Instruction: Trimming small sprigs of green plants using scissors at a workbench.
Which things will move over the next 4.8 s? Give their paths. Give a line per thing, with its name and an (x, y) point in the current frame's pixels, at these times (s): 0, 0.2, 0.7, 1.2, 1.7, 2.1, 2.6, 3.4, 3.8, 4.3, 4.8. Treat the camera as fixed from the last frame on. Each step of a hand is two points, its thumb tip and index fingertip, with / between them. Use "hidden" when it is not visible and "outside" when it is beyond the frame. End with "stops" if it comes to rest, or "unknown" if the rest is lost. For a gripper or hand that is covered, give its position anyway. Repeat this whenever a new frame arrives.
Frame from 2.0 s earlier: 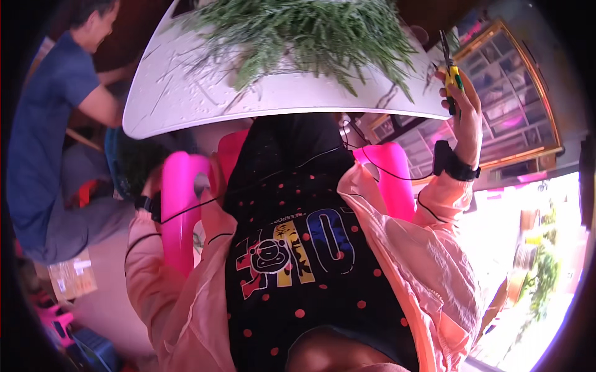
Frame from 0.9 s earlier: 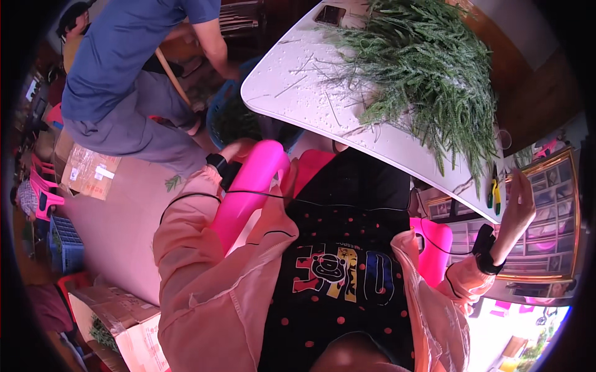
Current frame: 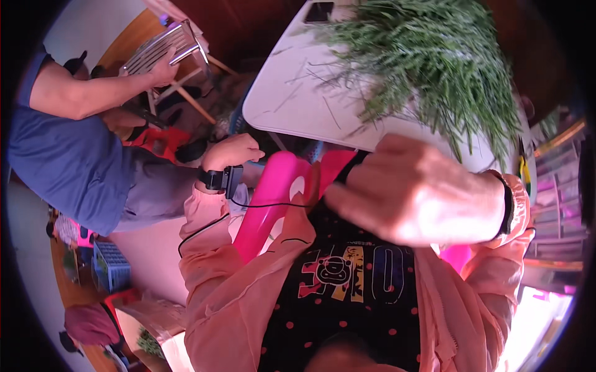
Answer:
green plant sprig: hidden hidden hidden hidden hidden (447, 17) (487, 32) (367, 67) (383, 79) (357, 55) (371, 65)
left hand: (261, 156)/(255, 157) (271, 148)/(265, 148) (370, 68)/(369, 74) (389, 61)/(377, 76) (345, 54)/(336, 77) (352, 61)/(343, 83) (355, 57)/(345, 79) (364, 65)/(366, 66) (382, 80)/(384, 81) (356, 57)/(361, 55) (375, 74)/(381, 69)
right hand: (372, 204)/(351, 192) (393, 137)/(377, 122) (425, 81)/(417, 75) (452, 28)/(449, 25) outside (453, 32)/(452, 25) (506, 57)/(503, 47) (390, 81)/(384, 78) (394, 72)/(390, 65) (391, 95)/(383, 84) (396, 105)/(387, 98)

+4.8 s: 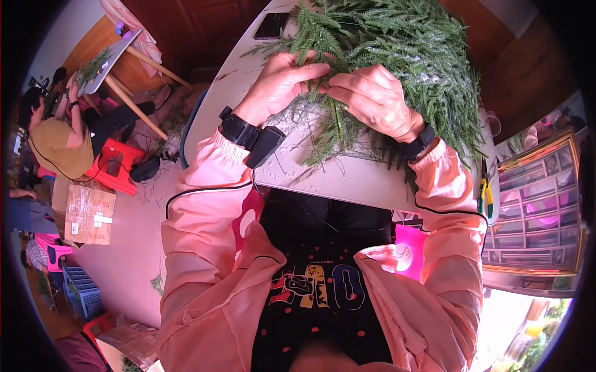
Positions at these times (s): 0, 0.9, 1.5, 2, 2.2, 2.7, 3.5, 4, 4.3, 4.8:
green plant sprig: (317, 54) (317, 40) (295, 56) (321, 75) (321, 75) (333, 77) (337, 78) (331, 83) (335, 89) (338, 106)
left hand: (321, 64)/(330, 58) (327, 72)/(324, 61) (282, 30)/(291, 19) (300, 58)/(311, 44) (300, 62)/(310, 48) (322, 73)/(324, 66) (328, 70)/(329, 63) (326, 71)/(326, 67) (329, 71)/(337, 64) (326, 94)/(338, 88)
right hand: (346, 98)/(334, 90) (342, 94)/(334, 84) (328, 114)/(325, 106) (345, 89)/(346, 80) (343, 77)/(343, 67) (348, 74)/(350, 66) (342, 63)/(342, 66) (336, 75)/(330, 74) (341, 70)/(331, 71) (342, 83)/(339, 86)

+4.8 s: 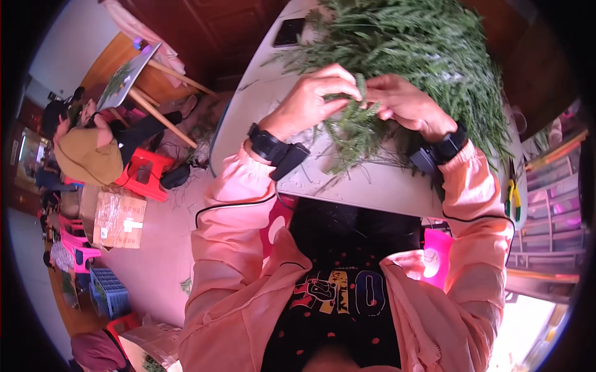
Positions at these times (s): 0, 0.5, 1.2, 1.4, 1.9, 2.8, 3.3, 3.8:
green plant sprig: (359, 113) (355, 106) (340, 98) (348, 92) (349, 93) (357, 103) (348, 106) (340, 83)
left hand: (346, 102)/(356, 96) (340, 96)/(345, 89) (341, 75)/(348, 79) (344, 80)/(349, 83) (343, 79)/(341, 74) (342, 90)/(351, 80) (346, 82)/(345, 88) (340, 70)/(343, 75)
right hand: (361, 89)/(359, 92) (354, 101)/(352, 100) (356, 85)/(353, 75) (365, 77)/(360, 66) (358, 83)/(359, 73) (366, 83)/(357, 84) (355, 93)/(354, 89) (362, 79)/(364, 59)

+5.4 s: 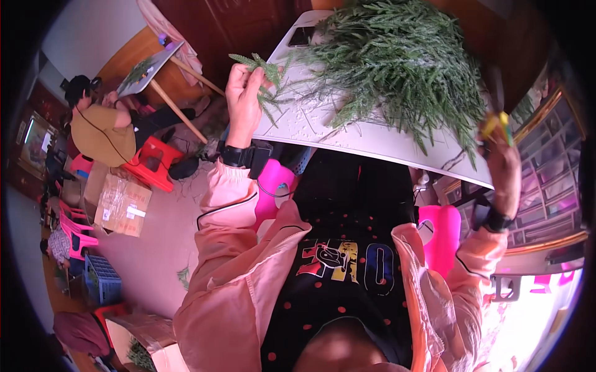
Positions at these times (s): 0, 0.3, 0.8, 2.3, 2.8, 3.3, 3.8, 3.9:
yellow and green scissors: (496, 119) (370, 121) (363, 122) (344, 83) (342, 80) (478, 116) (503, 164) (501, 158)
green plant sprig: (264, 79) (293, 92) (328, 113) (321, 102) (242, 89) hidden hidden hidden
left hand: (260, 68)/(259, 70) (285, 80)/(281, 80) (323, 108)/(319, 103) (310, 87)/(312, 90) (224, 70)/(227, 73) (220, 120)/(224, 119) (254, 78)/(252, 68) (274, 76)/(274, 68)
right hand: (503, 139)/(491, 120) (385, 146)/(364, 134) (370, 149)/(357, 142) (351, 97)/(331, 86) (357, 85)/(336, 74) (494, 123)/(486, 113) (498, 169)/(508, 167) (495, 164)/(502, 162)

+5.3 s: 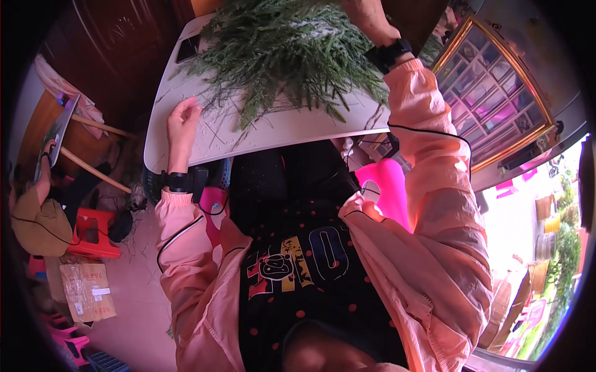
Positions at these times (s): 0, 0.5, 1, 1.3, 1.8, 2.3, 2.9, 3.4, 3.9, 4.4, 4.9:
green plant sprig: hidden (300, 23) (231, 115) (233, 94) (262, 84) (262, 83) (264, 80) (248, 72) (250, 78) (219, 82) (221, 81)
left hand: (199, 106)/(197, 99) (173, 102)/(175, 96) (219, 109)/(217, 97) (211, 103)/(212, 92) (255, 102)/(261, 98) (261, 103)/(265, 101) (266, 117)/(257, 116) (236, 86)/(236, 92) (254, 107)/(244, 120) (224, 83)/(227, 82) (230, 81)/(232, 79)
right hand: outside (315, 6)/(312, 0) (220, 82)/(213, 75) (285, 55)/(286, 51) (282, 40)/(282, 53) (283, 34)/(284, 49) (259, 54)/(262, 58) (243, 50)/(252, 60) (244, 69)/(255, 74) (258, 106)/(243, 99) (266, 108)/(249, 103)

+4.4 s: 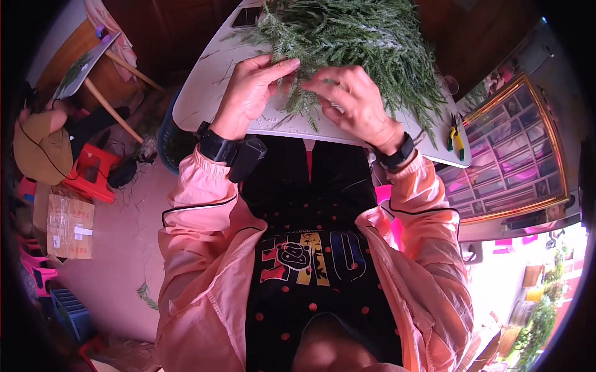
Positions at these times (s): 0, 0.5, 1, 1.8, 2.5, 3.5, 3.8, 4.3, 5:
green plant sprig: (291, 60) (294, 60) (296, 52) (303, 75) (315, 83) (302, 92) (306, 94) (310, 101) (306, 105)
left hand: (294, 63)/(295, 63) (302, 64)/(303, 62) (302, 66)/(299, 67) (282, 56)/(287, 41) (304, 79)/(310, 71) (295, 71)/(295, 65) (301, 70)/(305, 68) (294, 90)/(317, 76) (292, 86)/(304, 77)
right hand: (321, 98)/(312, 85) (329, 102)/(317, 92) (324, 95)/(312, 85) (322, 92)/(324, 80) (328, 75)/(334, 67) (315, 81)/(309, 73) (321, 80)/(314, 71) (321, 79)/(314, 71) (328, 92)/(317, 88)

